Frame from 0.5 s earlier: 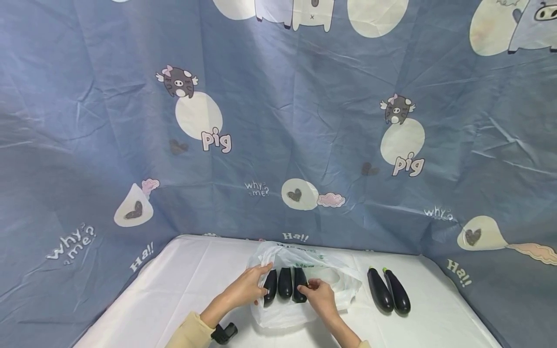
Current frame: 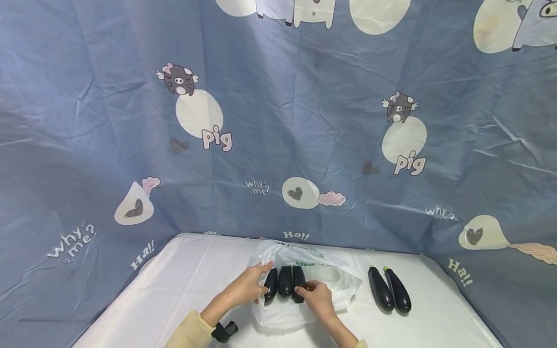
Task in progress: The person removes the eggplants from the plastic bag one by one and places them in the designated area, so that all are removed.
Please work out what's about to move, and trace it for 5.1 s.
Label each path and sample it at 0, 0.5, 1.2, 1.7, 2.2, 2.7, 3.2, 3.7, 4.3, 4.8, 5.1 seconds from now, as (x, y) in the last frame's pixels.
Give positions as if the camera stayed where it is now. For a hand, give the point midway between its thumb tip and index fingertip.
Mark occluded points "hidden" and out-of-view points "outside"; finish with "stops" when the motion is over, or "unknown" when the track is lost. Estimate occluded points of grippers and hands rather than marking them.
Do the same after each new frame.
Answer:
dark purple eggplant: (298, 284) (299, 284) (302, 284) (304, 285) (309, 288) (314, 293) (321, 297) (323, 301) (332, 298) (352, 289) (364, 284)
right hand: (295, 287) (296, 285) (299, 285) (301, 287) (307, 292) (315, 297) (322, 304) (325, 306) (335, 305) (356, 296) (369, 292)

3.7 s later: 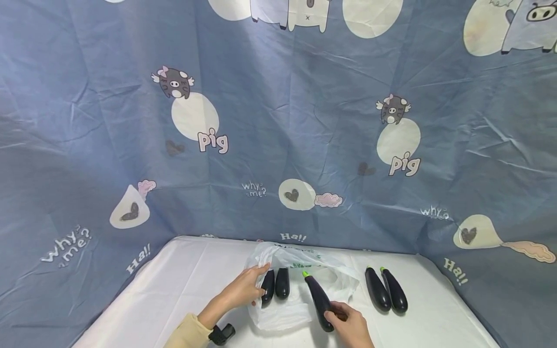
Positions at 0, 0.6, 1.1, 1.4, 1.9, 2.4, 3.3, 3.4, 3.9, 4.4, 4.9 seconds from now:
dark purple eggplant: (320, 302) (329, 299) (348, 289) (360, 284) (381, 281) (399, 282) (416, 290) stops
right hand: (322, 308) (332, 306) (353, 296) (365, 292) (386, 289) (403, 290) (419, 299) stops

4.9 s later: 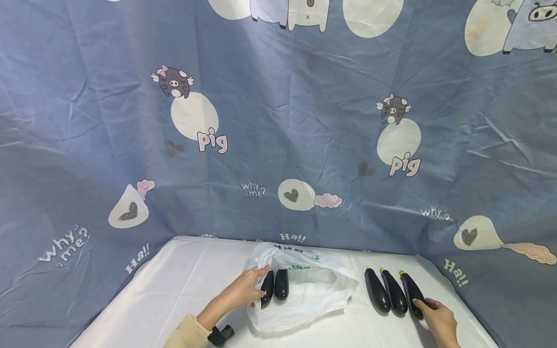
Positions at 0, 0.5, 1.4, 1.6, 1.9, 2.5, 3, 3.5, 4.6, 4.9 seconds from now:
right hand: (416, 301) (418, 298) (411, 287) (402, 284) (386, 279) (355, 274) (337, 274) (323, 272) (289, 281) (284, 282)

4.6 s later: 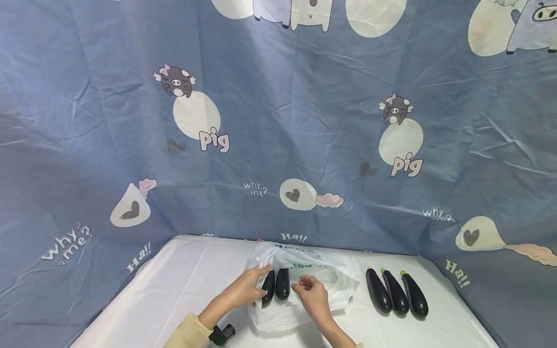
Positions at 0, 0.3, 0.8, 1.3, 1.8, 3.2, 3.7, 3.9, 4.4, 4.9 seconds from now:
dark purple eggplant: (283, 283) (283, 283) (282, 284) (283, 284) (284, 284) (291, 290) (296, 294) (298, 296) (298, 301) (307, 298)
right hand: (290, 281) (285, 282) (280, 281) (278, 287) (279, 287) (291, 295) (297, 301) (300, 304) (302, 310) (311, 309)

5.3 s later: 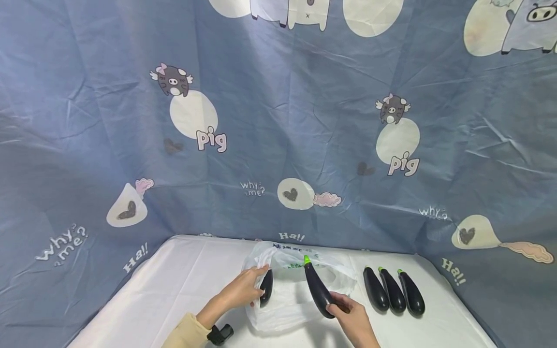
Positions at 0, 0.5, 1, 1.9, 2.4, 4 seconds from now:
dark purple eggplant: (318, 288) (337, 284) (363, 285) (392, 285) (409, 286) (432, 297)
right hand: (322, 299) (341, 295) (366, 293) (395, 292) (410, 293) (436, 311)

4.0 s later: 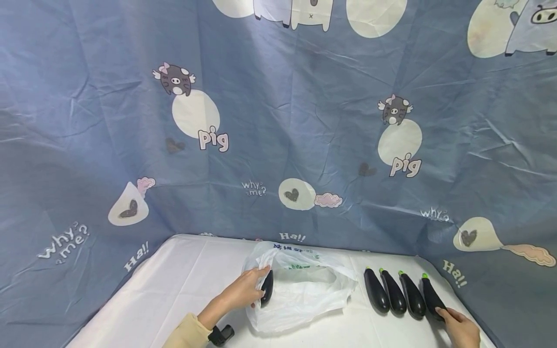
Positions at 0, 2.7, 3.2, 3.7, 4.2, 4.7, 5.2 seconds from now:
right hand: (437, 313) (444, 315) (450, 311) (435, 302) (420, 297) (396, 294) (369, 289)

